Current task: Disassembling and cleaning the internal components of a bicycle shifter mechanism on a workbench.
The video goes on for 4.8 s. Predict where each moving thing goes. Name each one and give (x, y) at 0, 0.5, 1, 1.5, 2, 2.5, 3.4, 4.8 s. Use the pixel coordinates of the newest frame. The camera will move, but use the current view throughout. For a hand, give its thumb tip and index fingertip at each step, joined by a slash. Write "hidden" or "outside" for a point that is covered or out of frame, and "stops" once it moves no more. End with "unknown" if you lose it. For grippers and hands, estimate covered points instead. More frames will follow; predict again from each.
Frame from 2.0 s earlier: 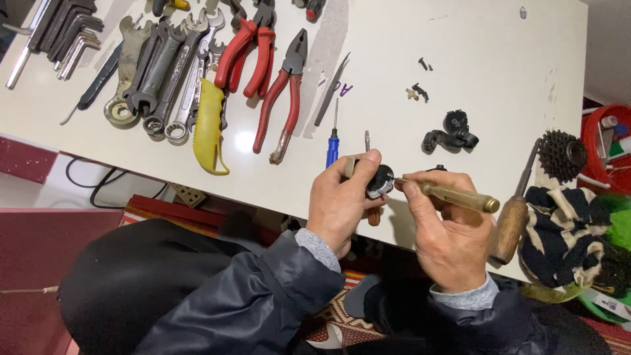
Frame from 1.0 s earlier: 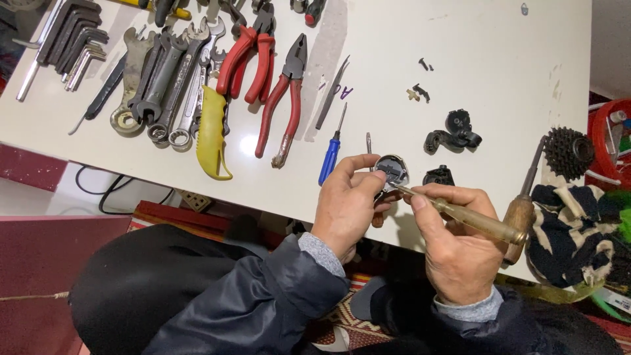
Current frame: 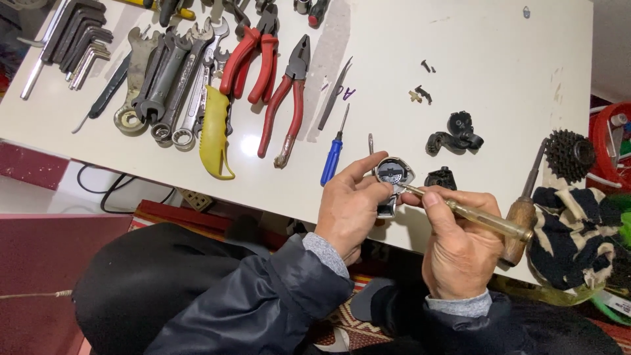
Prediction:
screwdriver with translucent yellowish handle: (467, 213) (468, 216) (457, 225) (459, 222) (456, 225) (454, 228) (456, 225) (472, 215)
left hand: (384, 191)/(386, 156) (383, 185)/(382, 155) (384, 185)/(376, 159) (387, 189)/(384, 153) (386, 187)/(385, 153) (377, 173)/(384, 156) (379, 178)/(383, 162) (384, 178)/(381, 164)
right hand: (430, 200)/(444, 195) (426, 203)/(442, 197) (416, 205)/(438, 200) (417, 204)/(438, 198) (418, 205)/(438, 199) (415, 208)/(435, 204) (417, 206)/(437, 203) (433, 200)/(453, 193)

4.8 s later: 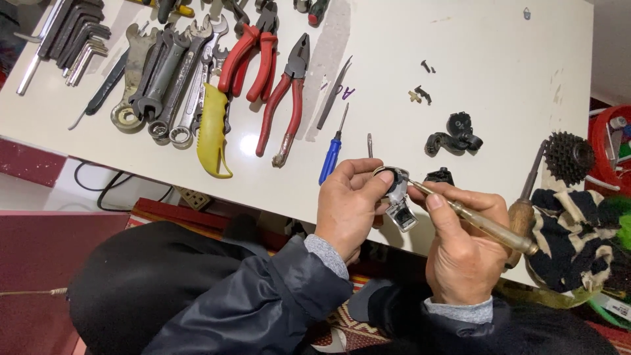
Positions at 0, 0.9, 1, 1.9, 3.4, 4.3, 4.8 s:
screwdriver with translucent yellowish handle: (472, 217) (468, 205) (465, 206) (447, 203) (461, 209) stops
left hand: (384, 179)/(382, 165) (388, 195)/(382, 173) (390, 196)/(385, 175) (382, 201)/(381, 179) (385, 182)/(393, 180) (386, 181)/(393, 181) (384, 208)/(394, 177)
right hand: (433, 202)/(453, 195) (419, 195)/(444, 181) (417, 193)/(444, 180) (407, 196)/(419, 180) (414, 199)/(438, 188) (422, 195)/(447, 187) (418, 195)/(441, 184)

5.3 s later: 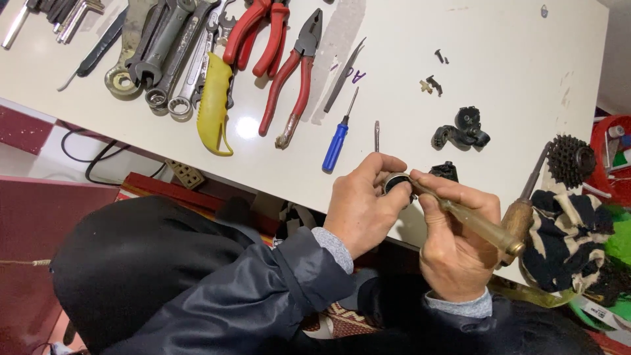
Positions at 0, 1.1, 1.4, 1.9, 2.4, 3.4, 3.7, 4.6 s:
screwdriver with translucent yellowish handle: (469, 217) (461, 217) (473, 214) (483, 215) (493, 206) (481, 211) (485, 204) (493, 205)
left hand: (403, 190)/(402, 172) (406, 198)/(392, 186) (402, 198)/(392, 184) (395, 187)/(401, 179) (390, 182)/(398, 175) (389, 181)/(398, 154) (390, 184)/(397, 157) (385, 184)/(395, 163)
right hand: (421, 200)/(447, 192) (415, 209)/(435, 192) (424, 203)/(449, 193) (433, 200)/(458, 189) (445, 193)/(473, 187) (438, 197)/(463, 189) (444, 197)/(466, 188) (458, 194)/(471, 187)

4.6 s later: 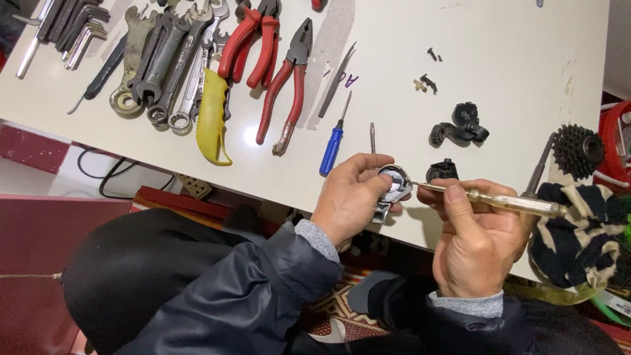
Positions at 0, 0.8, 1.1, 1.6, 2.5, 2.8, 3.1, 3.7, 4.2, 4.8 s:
silver and black shifter housing: (393, 185) (397, 191) (398, 190) (406, 194) (410, 203) (410, 204) (410, 203) (405, 198) (399, 195) (399, 194)
screwdriver with translucent yellowish handle: (488, 198) (495, 195) (500, 200) (486, 209) (489, 212) (486, 212) (498, 209) (506, 210) (498, 215) (505, 213)
left hand: (381, 184)/(392, 163) (387, 190)/(397, 169) (388, 189)/(397, 169) (403, 214)/(407, 172) (394, 218)/(412, 182) (395, 218)/(414, 184) (395, 220)/(414, 180) (389, 215)/(408, 175) (387, 211)/(405, 174) (389, 208)/(407, 173)
right hand: (452, 189)/(465, 182) (459, 190)/(469, 180) (460, 193)/(474, 180) (436, 190)/(463, 191) (434, 203)/(459, 190) (433, 205)/(455, 190) (445, 202)/(468, 190) (457, 203)/(479, 192) (450, 208)/(472, 195) (459, 205)/(485, 193)

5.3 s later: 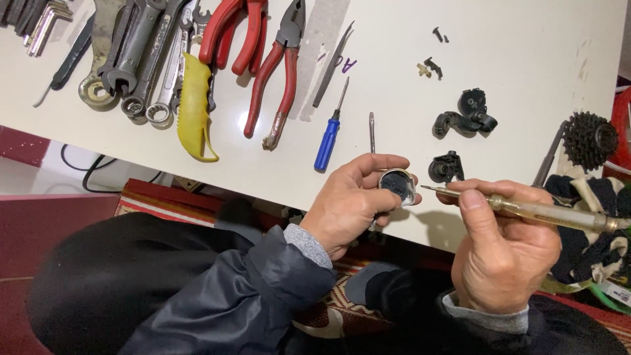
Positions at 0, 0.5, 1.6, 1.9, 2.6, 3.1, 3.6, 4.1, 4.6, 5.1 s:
screwdriver with translucent yellowish handle: (518, 207) (493, 215) (470, 224) (478, 222) (478, 223) (479, 224) (499, 225) (480, 212) (484, 201) (495, 192)
left hand: (391, 204)/(405, 165) (389, 188)/(399, 160) (388, 191)/(395, 161) (389, 192)/(395, 162) (389, 192)/(396, 163) (389, 192)/(397, 163) (394, 194)/(393, 167) (394, 197)/(393, 176) stops
right hand: (470, 198)/(491, 185) (442, 207)/(463, 192) (423, 207)/(445, 191) (429, 208)/(450, 196) (432, 209)/(453, 198) (432, 208)/(455, 200) (443, 199)/(474, 198) (421, 184)/(453, 183) (426, 176)/(448, 176) (439, 175)/(461, 178)

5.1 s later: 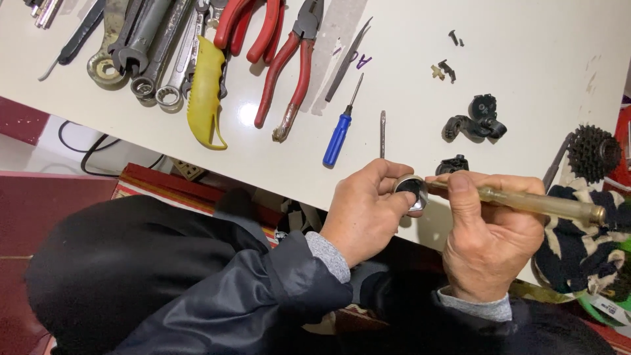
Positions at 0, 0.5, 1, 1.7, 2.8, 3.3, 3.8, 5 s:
silver and black shifter housing: (411, 193) (410, 190) (409, 185) (406, 190) (400, 179) (402, 177) (398, 186) (396, 177)
screwdriver with translucent yellowish handle: (514, 200) (499, 217) (469, 230) (511, 228) (533, 217) (492, 238) (478, 243) (478, 225)
left hand: (404, 201)/(409, 177) (405, 198)/(405, 175) (405, 204)/(406, 169) (404, 190)/(406, 174) (393, 166)/(397, 160) (394, 168)/(401, 154) (391, 169)/(397, 162) (389, 172)/(397, 158)
right hand: (456, 179)/(478, 183) (440, 183)/(464, 184) (421, 199)/(454, 199) (455, 197)/(490, 198) (490, 202)/(484, 195) (431, 210)/(450, 200) (419, 210)/(436, 205) (424, 203)/(438, 196)

